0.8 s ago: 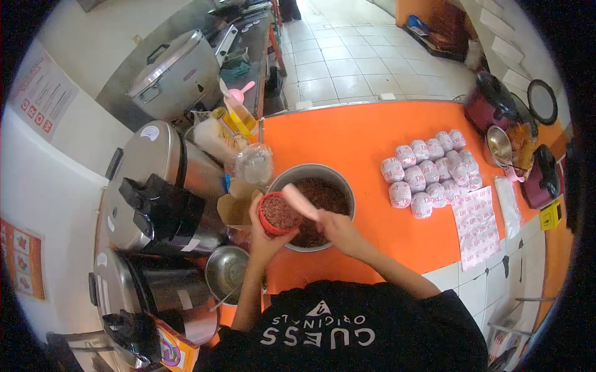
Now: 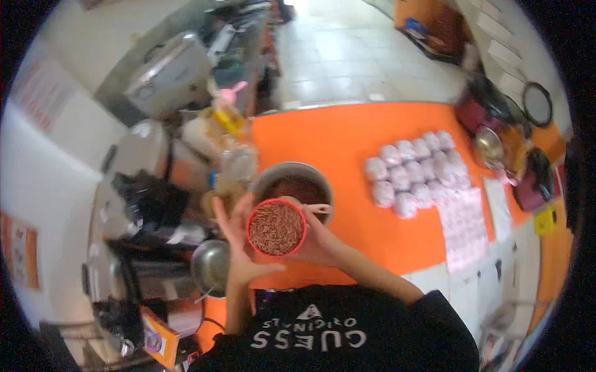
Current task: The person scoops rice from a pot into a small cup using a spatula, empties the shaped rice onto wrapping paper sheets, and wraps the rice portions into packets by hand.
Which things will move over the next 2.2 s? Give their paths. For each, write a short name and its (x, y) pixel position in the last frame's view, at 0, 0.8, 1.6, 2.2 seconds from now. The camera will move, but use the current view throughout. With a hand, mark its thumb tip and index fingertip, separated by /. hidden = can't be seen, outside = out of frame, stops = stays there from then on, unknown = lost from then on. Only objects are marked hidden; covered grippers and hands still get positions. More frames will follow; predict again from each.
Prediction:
small red cup: (276, 227) (469, 221) (485, 203) (490, 212)
molded portion of brown rice: (276, 227) hidden (460, 227) (460, 227)
left hand: (283, 263)/(213, 200) (450, 269)/(455, 258) (450, 257)/(452, 250) (445, 252)/(447, 244)
right hand: (297, 215)/(281, 213) (465, 225)/(477, 208) (485, 211)/(493, 205) (470, 252)/(474, 238)

